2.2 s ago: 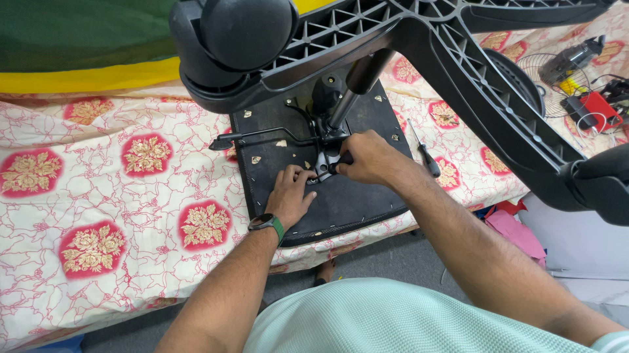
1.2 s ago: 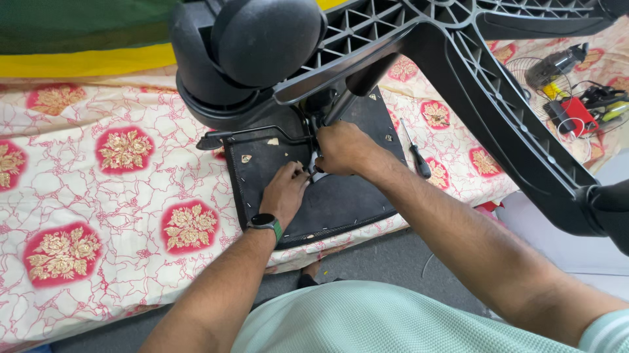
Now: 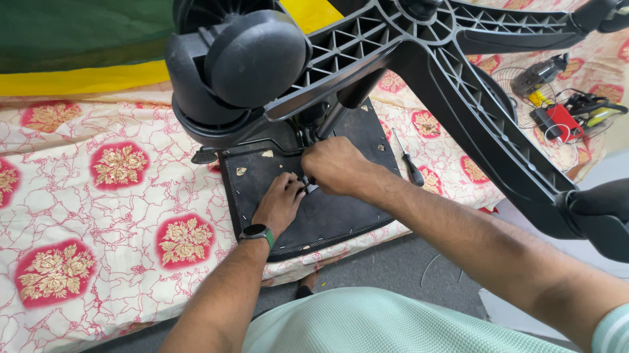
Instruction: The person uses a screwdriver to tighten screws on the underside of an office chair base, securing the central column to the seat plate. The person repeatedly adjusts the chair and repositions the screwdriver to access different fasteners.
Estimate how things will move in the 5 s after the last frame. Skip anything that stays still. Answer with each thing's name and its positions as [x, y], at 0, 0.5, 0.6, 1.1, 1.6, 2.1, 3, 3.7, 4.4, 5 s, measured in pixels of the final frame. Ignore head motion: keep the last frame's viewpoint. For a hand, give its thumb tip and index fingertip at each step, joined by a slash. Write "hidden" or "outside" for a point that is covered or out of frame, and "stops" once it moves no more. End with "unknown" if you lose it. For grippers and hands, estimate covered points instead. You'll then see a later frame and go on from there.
black-handled screwdriver: [308, 180] [320, 175] [321, 172] [310, 181] [311, 174] [313, 166] [320, 158] [316, 163] [316, 170] [320, 167]
right hand: [324, 176]/[319, 176] [314, 166]/[332, 160] [320, 159]/[344, 165] [319, 175]/[322, 168] [299, 188]/[312, 176] [305, 174]/[322, 164] [308, 162]/[320, 144] [301, 163]/[313, 140] [305, 174]/[291, 154] [311, 163]/[320, 131]

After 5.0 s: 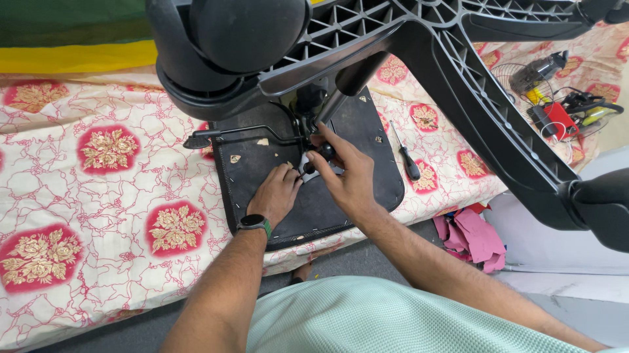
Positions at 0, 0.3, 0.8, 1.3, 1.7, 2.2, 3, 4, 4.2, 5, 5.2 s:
right hand: [310, 154]/[320, 121] [313, 151]/[321, 120] [316, 154]/[321, 127] [316, 153]/[322, 132] [312, 160]/[315, 136] [305, 161]/[310, 136] [314, 158]/[308, 134] [322, 156]/[321, 121] [311, 162]/[317, 131] [315, 160]/[314, 129] [319, 159]/[317, 135]

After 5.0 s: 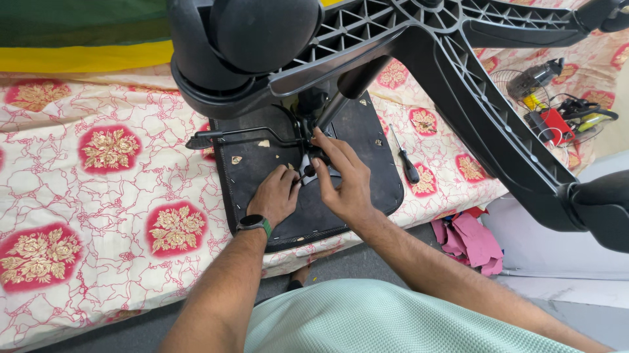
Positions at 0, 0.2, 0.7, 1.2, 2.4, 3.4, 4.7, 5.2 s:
right hand: [317, 160]/[317, 129] [321, 159]/[319, 135] [312, 158]/[322, 139] [323, 158]/[327, 133] [328, 160]/[328, 144] [315, 153]/[329, 140] [315, 157]/[320, 125] [313, 162]/[318, 138]

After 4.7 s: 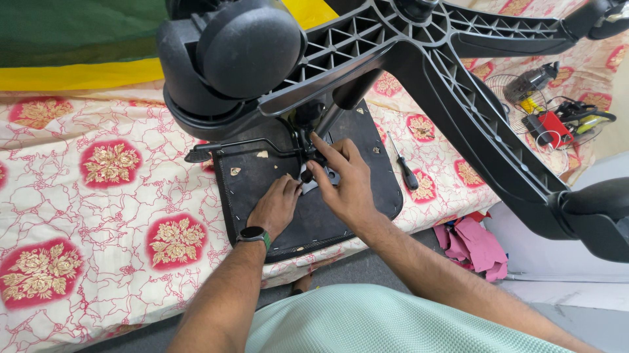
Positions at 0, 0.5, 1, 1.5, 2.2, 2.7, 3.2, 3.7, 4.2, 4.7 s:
right hand: [311, 166]/[315, 135] [309, 171]/[313, 147] [319, 168]/[316, 142] [312, 164]/[317, 143] [301, 180]/[308, 154] [306, 177]/[301, 149] [306, 163]/[314, 140] [319, 162]/[316, 141] [319, 163]/[325, 137] [305, 174]/[307, 146]

